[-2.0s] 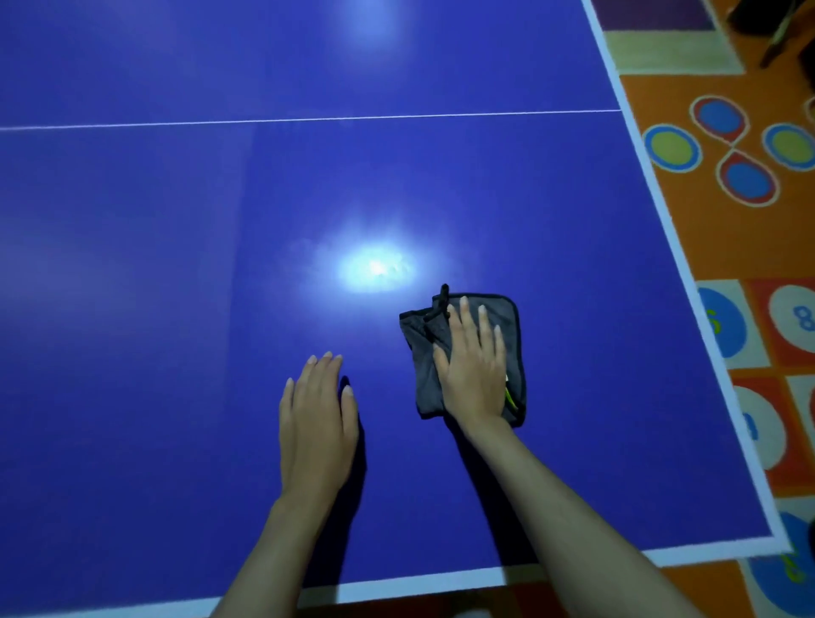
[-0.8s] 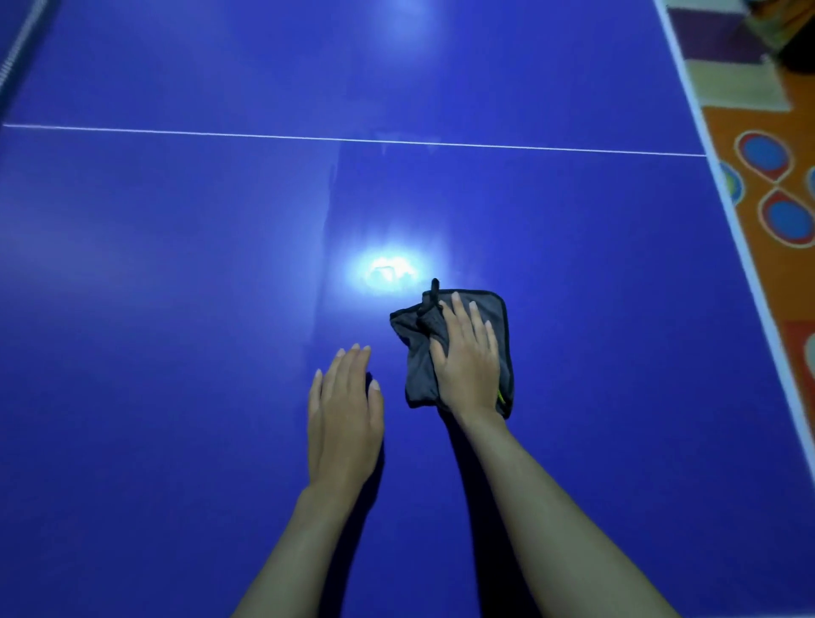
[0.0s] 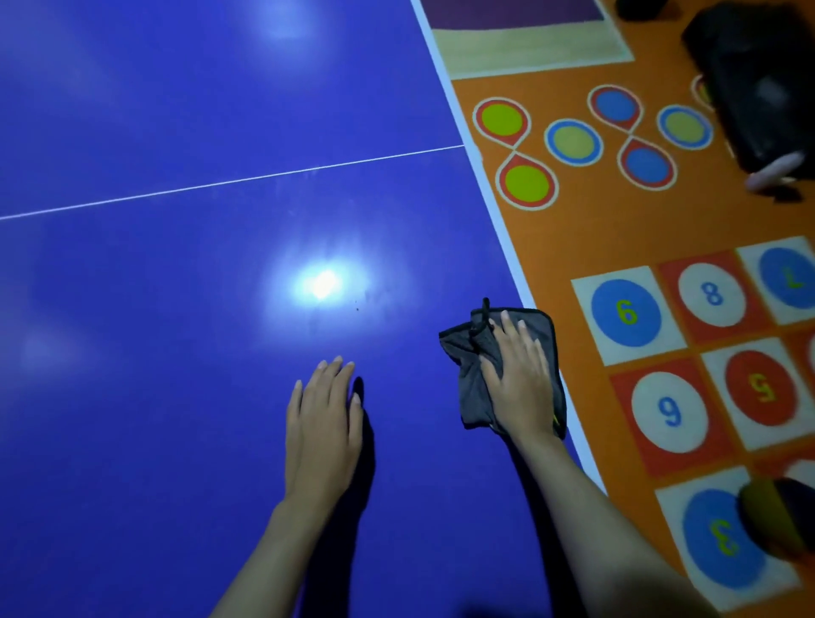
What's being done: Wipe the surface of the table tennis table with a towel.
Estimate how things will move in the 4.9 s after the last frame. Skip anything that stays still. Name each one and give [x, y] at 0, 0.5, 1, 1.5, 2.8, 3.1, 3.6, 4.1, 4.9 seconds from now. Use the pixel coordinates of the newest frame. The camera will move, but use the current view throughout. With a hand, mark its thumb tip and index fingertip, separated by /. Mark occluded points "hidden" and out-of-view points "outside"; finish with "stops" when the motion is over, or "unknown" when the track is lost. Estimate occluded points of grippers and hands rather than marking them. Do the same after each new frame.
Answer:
dark grey towel: [508, 370] [491, 303] [300, 339] [88, 409] [423, 289] [489, 283] [451, 196] [296, 226] [97, 249]
left hand: [350, 400]/[348, 372] [328, 391]/[326, 363] [163, 419]/[171, 389] outside [277, 339]/[279, 323] [342, 304]/[339, 292] [310, 266]/[307, 251] [157, 291]/[162, 273] outside/[1, 360]
right hand: [483, 356]/[495, 321] [464, 286]/[481, 257] [272, 330]/[286, 294] [54, 403]/[75, 357] [402, 277]/[414, 247] [466, 270]/[478, 240] [426, 182]/[438, 158] [267, 215]/[279, 186] [62, 243]/[69, 211]

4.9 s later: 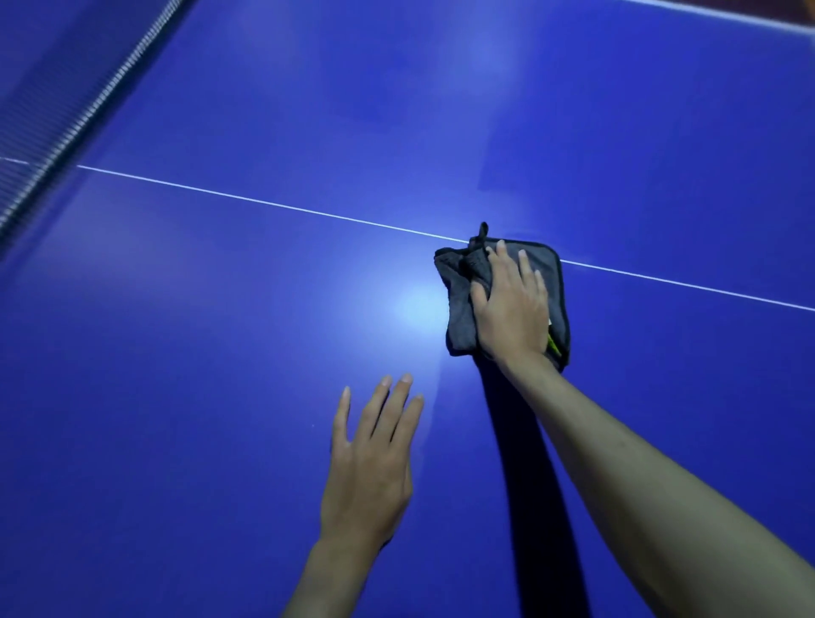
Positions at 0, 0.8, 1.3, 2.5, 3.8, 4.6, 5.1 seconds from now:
dark grey towel: [507, 301] [493, 327] [534, 309] outside [461, 297] [441, 335] [419, 405]
left hand: [387, 444]/[407, 397] [390, 436]/[399, 392] [419, 430]/[414, 400] [814, 446]/[776, 419] [320, 408]/[316, 377] [313, 415]/[306, 384] [312, 420]/[306, 380]
right hand: [479, 283]/[494, 250] [470, 316]/[476, 286] [518, 294]/[522, 268] outside [429, 277]/[442, 252] [412, 318]/[435, 278] [390, 387]/[410, 342]

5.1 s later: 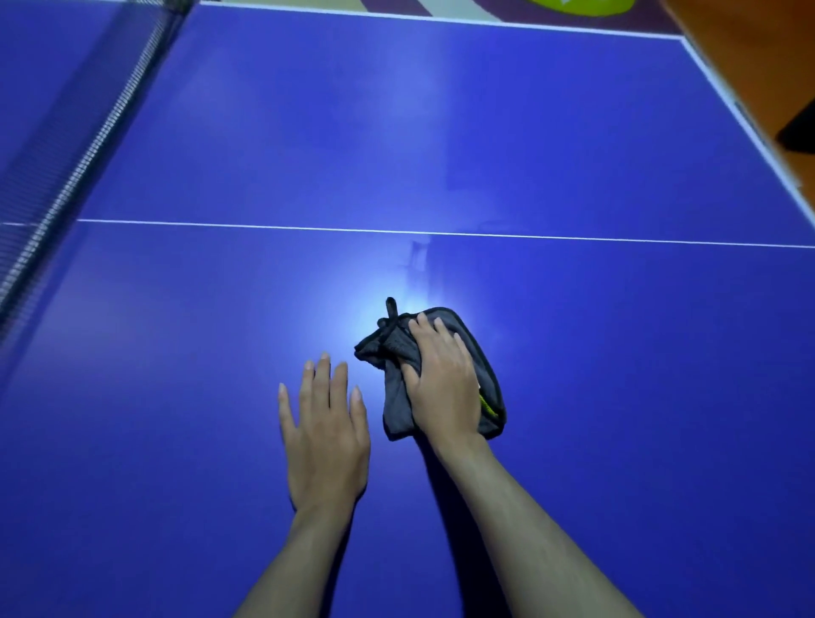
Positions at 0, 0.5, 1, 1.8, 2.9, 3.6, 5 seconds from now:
dark grey towel: [436, 372] [420, 267] [396, 384] [379, 283] [291, 427] [323, 257] [268, 280]
left hand: [349, 398]/[334, 368] [355, 398]/[342, 362] [332, 398]/[333, 360] [220, 383]/[221, 351] [158, 381]/[172, 349] [179, 384]/[184, 351] [110, 403]/[116, 363]
right hand: [408, 362]/[417, 320] [400, 255]/[405, 226] [364, 373]/[383, 331] [356, 275]/[363, 242] [266, 416]/[274, 364] [301, 248]/[308, 218] [243, 269]/[265, 237]

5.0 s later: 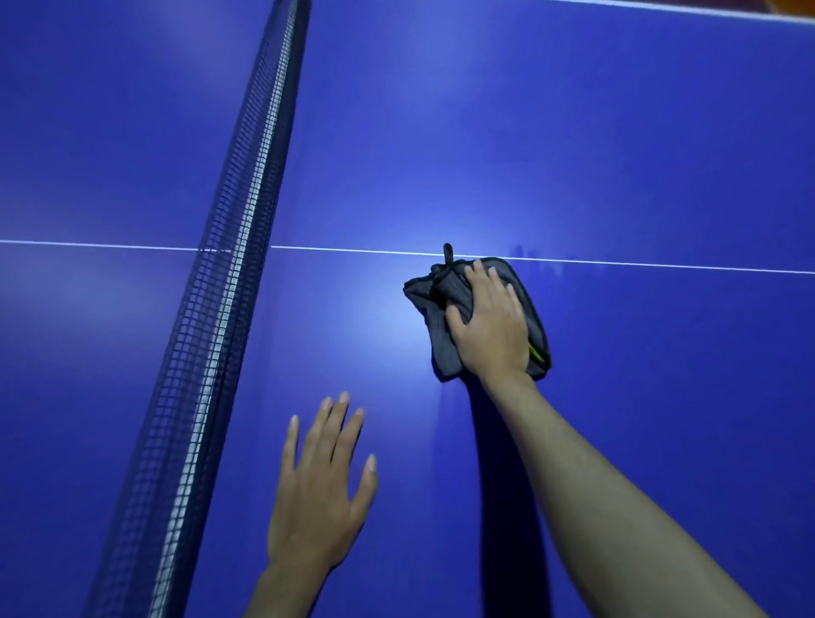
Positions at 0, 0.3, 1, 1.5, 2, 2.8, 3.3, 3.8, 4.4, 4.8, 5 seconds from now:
dark grey towel: [481, 319] [481, 308] [390, 582] [406, 435] [427, 305] [324, 538] [374, 312] [327, 428] [300, 460] [315, 310] [308, 330]
left hand: [368, 459]/[354, 411] [368, 457]/[356, 410] [254, 484]/[253, 435] [214, 477]/[205, 421] [207, 471]/[204, 419] [198, 481]/[203, 427] [206, 474]/[207, 425] [192, 481]/[205, 423] [167, 484]/[174, 429] [177, 483]/[184, 426] [174, 480]/[185, 425]
right hand: [456, 307]/[473, 271] [455, 298]/[468, 264] [355, 564]/[382, 500] [380, 420]/[400, 373] [405, 293]/[419, 257] [293, 526]/[313, 457] [350, 300]/[367, 264] [300, 412]/[320, 365] [278, 440]/[290, 391] [288, 299]/[299, 262] [278, 323]/[287, 283]

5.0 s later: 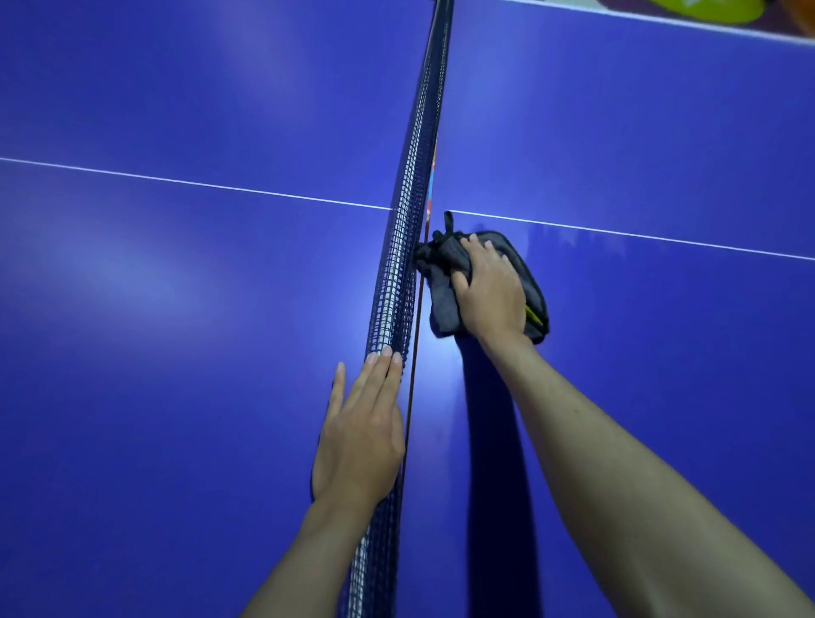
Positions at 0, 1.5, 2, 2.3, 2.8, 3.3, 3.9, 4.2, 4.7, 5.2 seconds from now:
dark grey towel: [485, 285] [531, 268] [475, 315] [470, 442] outside outside [552, 564] [562, 518] outside outside
left hand: [387, 403]/[388, 356] [384, 407]/[386, 358] [386, 400]/[389, 356] [385, 403]/[387, 355] outside/[359, 588] outside outside/[436, 577] outside/[462, 563] outside outside
right hand: [461, 275]/[467, 241] [513, 248]/[530, 223] [446, 308]/[455, 271] [437, 432]/[451, 383] outside outside [528, 537]/[549, 480] [537, 504]/[549, 448] outside outside/[658, 609]

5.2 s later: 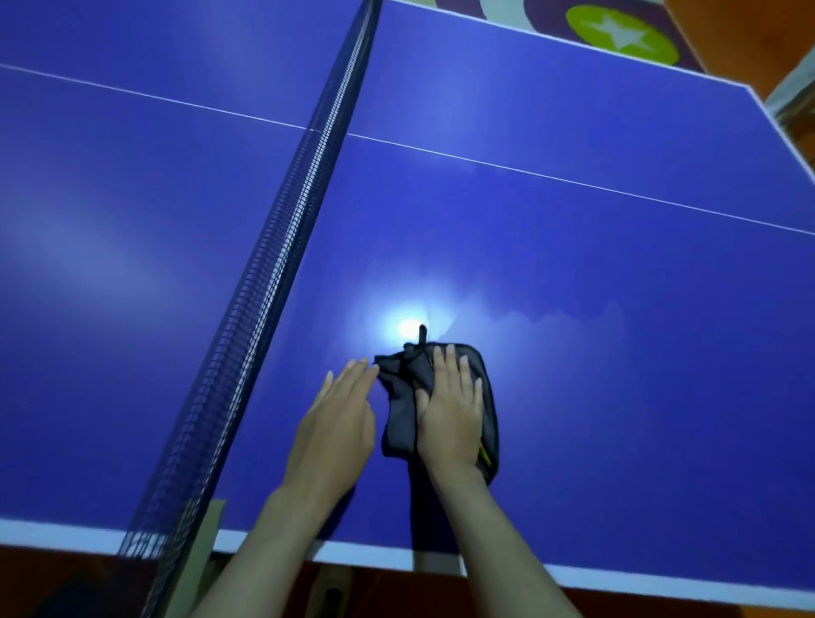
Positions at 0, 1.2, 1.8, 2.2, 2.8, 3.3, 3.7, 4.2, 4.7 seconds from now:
dark grey towel: [441, 408] [503, 539] [521, 375] [535, 300] [599, 527] [598, 393] [601, 306] [624, 401] [665, 557]
left hand: [358, 405]/[369, 367] [421, 463]/[426, 416] [463, 394]/[466, 365] [471, 369]/[473, 345] [532, 460]/[532, 417] [538, 392]/[542, 358] [540, 355]/[549, 326] [547, 410]/[552, 378] [563, 494]/[564, 452]
right hand: [417, 394]/[441, 353] [474, 530]/[498, 473] [504, 354]/[528, 324] [520, 285]/[534, 260] [570, 518]/[596, 468] [577, 373]/[602, 342] [588, 288]/[596, 268] [603, 387]/[617, 354] [637, 543]/[655, 494]

